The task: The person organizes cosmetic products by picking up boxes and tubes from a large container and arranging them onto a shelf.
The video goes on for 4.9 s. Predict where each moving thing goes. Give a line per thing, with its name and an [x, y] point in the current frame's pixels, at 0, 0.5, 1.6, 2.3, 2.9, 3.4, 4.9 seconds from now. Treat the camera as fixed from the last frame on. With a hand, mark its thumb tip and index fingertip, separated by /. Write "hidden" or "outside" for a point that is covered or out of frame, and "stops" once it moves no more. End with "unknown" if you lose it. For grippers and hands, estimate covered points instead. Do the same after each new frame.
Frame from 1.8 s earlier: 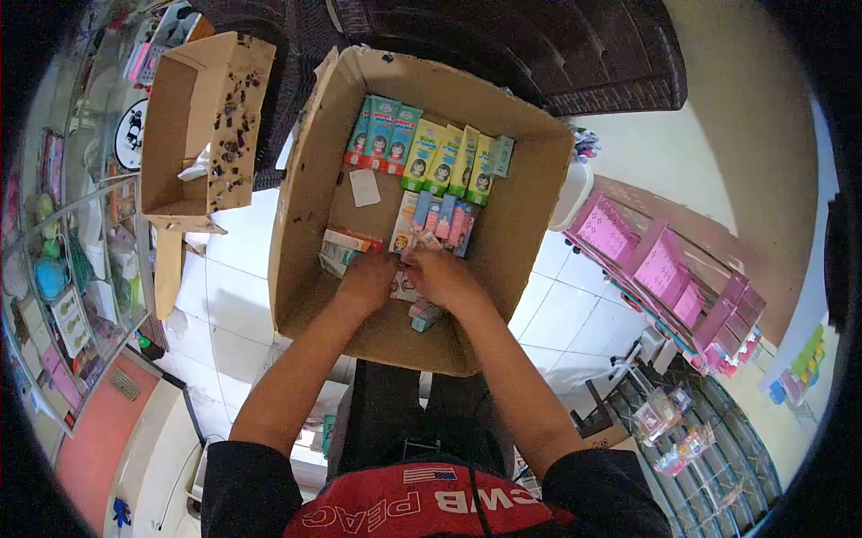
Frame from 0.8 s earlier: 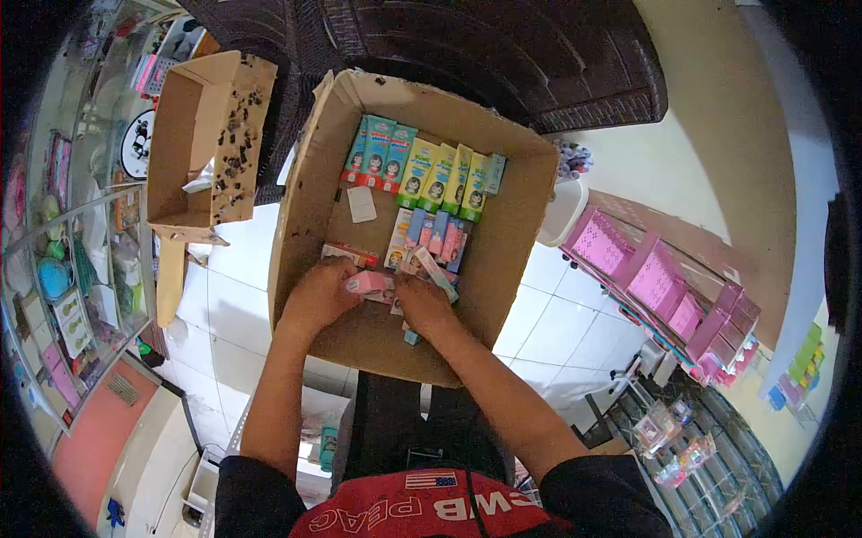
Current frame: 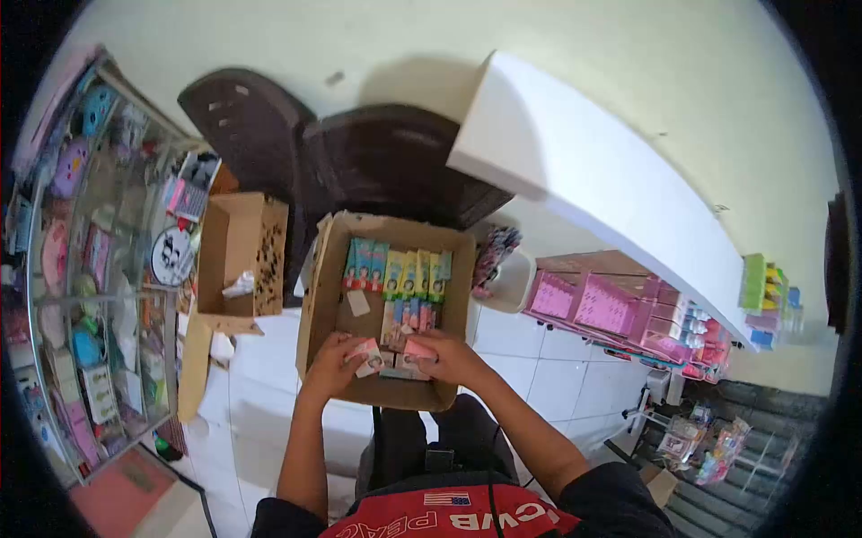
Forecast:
pink baby soap box: [365, 356] [497, 380] [725, 337] [751, 257] [755, 259] [750, 249] [750, 249]
pink baby soap box: [419, 351] [545, 381] [699, 379] [714, 326] [723, 320] [729, 311] [748, 264]
left hand: [363, 358]/[364, 338] [502, 385]/[510, 357] [739, 346]/[744, 330] [756, 269]/[763, 257] [755, 271]/[768, 259] [755, 306]/[753, 292] [753, 300]/[758, 278]
right hand: [418, 364]/[410, 336] [564, 401]/[562, 369] [722, 405]/[730, 391] [737, 346]/[746, 323] [745, 350]/[754, 327] [751, 346]/[760, 327] [754, 340]/[757, 327]

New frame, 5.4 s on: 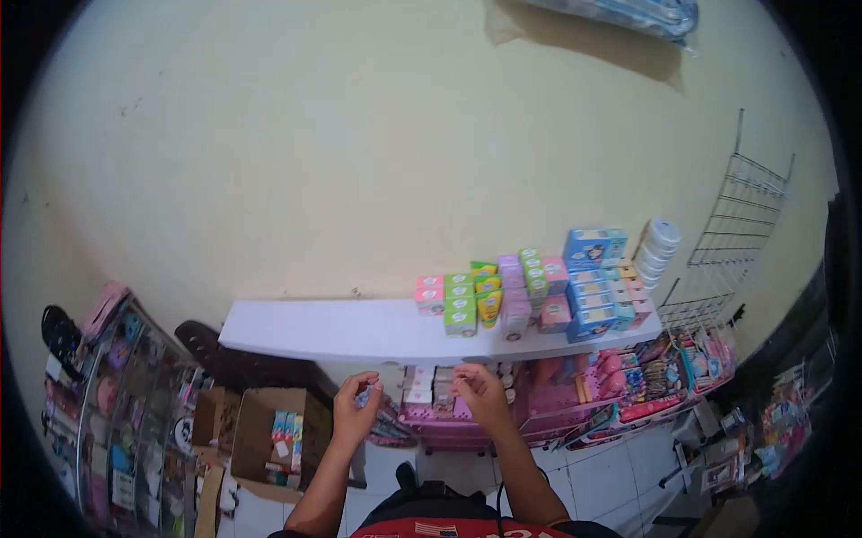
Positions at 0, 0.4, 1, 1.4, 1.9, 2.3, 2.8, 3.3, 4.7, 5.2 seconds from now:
pink baby soap box: hidden hidden hidden [291, 478] [291, 478] [291, 478] hidden hidden [283, 468] [251, 454]
pink baby soap box: hidden hidden hidden [305, 479] [305, 479] [305, 479] hidden hidden hidden [266, 446]
left hand: [379, 386]/[374, 375] [320, 427]/[317, 418] [235, 478]/[233, 470] [222, 476]/[221, 472] [225, 455]/[226, 452] [244, 452]/[244, 448] [293, 475]/[294, 474] [294, 478]/[297, 477] [283, 474]/[280, 470] [252, 460]/[249, 456]
right hand: [454, 384]/[453, 372] [392, 414]/[390, 402] [279, 464]/[279, 453] unknown

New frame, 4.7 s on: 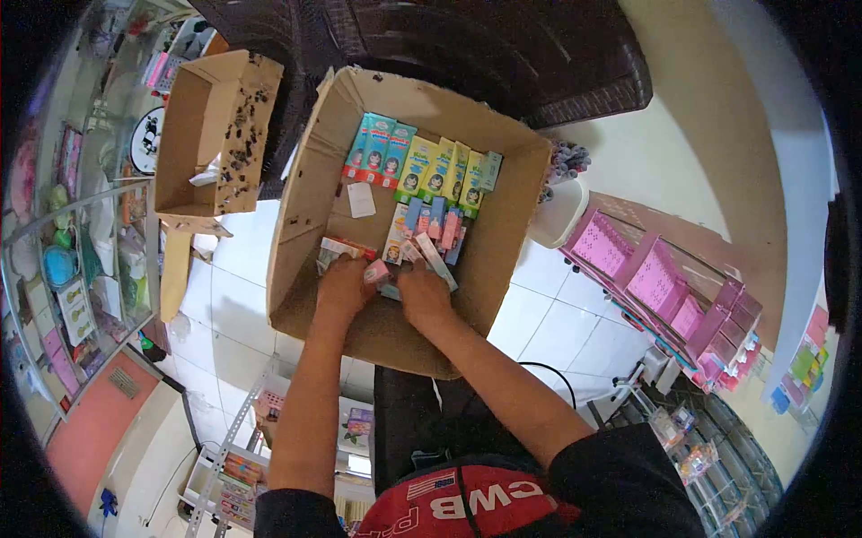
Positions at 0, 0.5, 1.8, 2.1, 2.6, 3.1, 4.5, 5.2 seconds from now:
pink baby soap box: [376, 272] [350, 300] [450, 515] [549, 534] [624, 529] [685, 491] [810, 348] [810, 348]
pink baby soap box: hidden [415, 297] [512, 534] outside [626, 530] [669, 498] [790, 408] [799, 384]
left hand: [373, 283]/[363, 269] [347, 316]/[333, 296] [441, 516]/[459, 489] [551, 537]/[567, 517] [628, 532]/[641, 516] [689, 493]/[700, 477] unknown
right hand: [408, 291]/[409, 280] [422, 316]/[427, 274] outside/[533, 527] outside/[591, 535] [628, 536]/[644, 526] [671, 504]/[684, 492] [783, 425]/[796, 409] unknown

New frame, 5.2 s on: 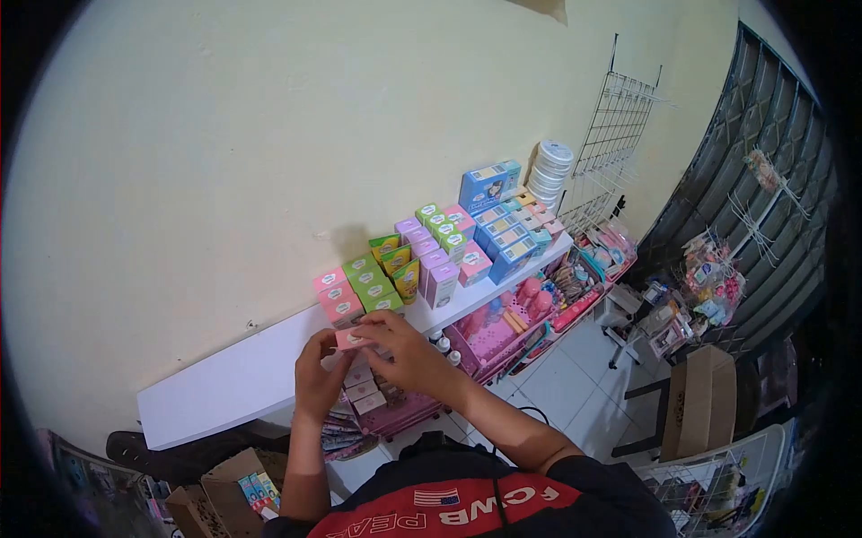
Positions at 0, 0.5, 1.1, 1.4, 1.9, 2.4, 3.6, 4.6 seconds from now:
left hand: [352, 354]/[336, 332] [349, 342]/[331, 326] [346, 374]/[330, 356] [361, 424]/[353, 413] [377, 522]/[367, 512] outside outside [241, 517]/[243, 514]
right hand: [368, 355]/[354, 333] [372, 351]/[362, 331] [395, 372]/[386, 358] [421, 407]/[414, 394] [447, 506]/[438, 494] outside [263, 527]/[261, 522] [265, 515]/[265, 510]

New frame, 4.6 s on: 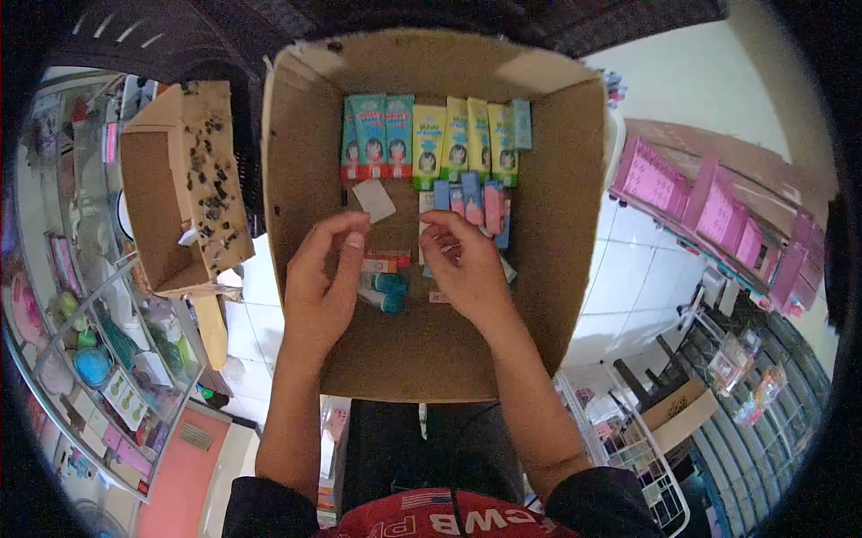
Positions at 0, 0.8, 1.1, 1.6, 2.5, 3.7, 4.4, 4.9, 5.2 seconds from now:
small teal soap box: [521, 124] [521, 124] [521, 124] [521, 124] [521, 118] [543, 373] outside hidden hidden
left hand: [356, 238]/[362, 221] [366, 248]/[376, 233] [398, 239]/[406, 228] [447, 211]/[431, 177] [425, 209]/[423, 180] [511, 395]/[517, 300] unknown
right hand: [423, 243]/[424, 222] [448, 238]/[454, 210] [471, 244]/[478, 221] [477, 206]/[490, 180] [498, 154]/[511, 129] [589, 390]/[610, 321] outside unknown

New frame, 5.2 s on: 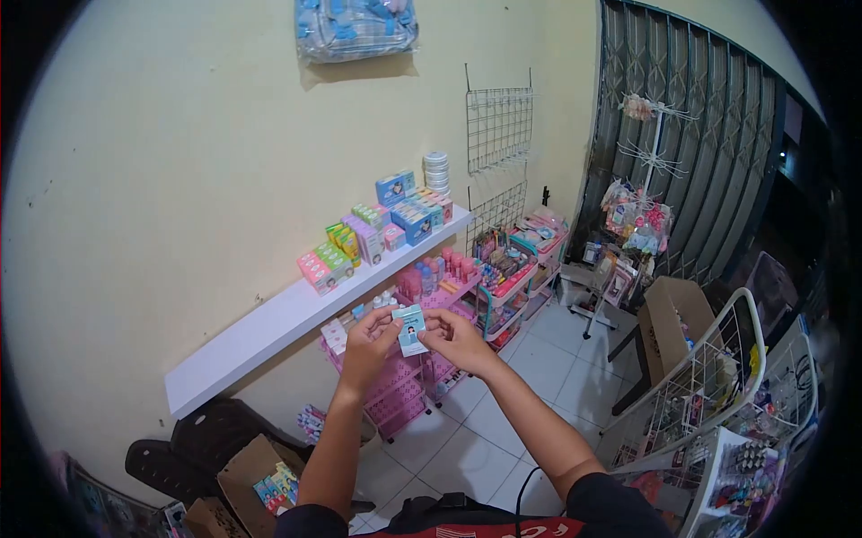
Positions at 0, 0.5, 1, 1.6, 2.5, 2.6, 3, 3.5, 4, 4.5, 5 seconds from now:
small teal soap box: [409, 330] [423, 255] [419, 201] [415, 182] [412, 183] [412, 183] [412, 183] [412, 183] hidden hidden hidden
left hand: [398, 323]/[398, 310] [415, 247]/[414, 239] [413, 201]/[410, 194] [413, 183]/[405, 178] [429, 196]/[413, 192] [431, 196]/[415, 191] [426, 205]/[412, 197] [363, 273]/[341, 264] [320, 440]/[293, 443] [293, 508]/[278, 513] [218, 499]/[205, 501]
right hand: [420, 337]/[417, 317] [431, 260]/[431, 244] [424, 206]/[422, 193] [421, 185]/[416, 176] [427, 184]/[424, 174] [426, 186]/[422, 179] [418, 191]/[416, 190] [374, 253]/[362, 245] [328, 397]/[311, 394] [291, 442]/[279, 441] [218, 464]/[208, 463]

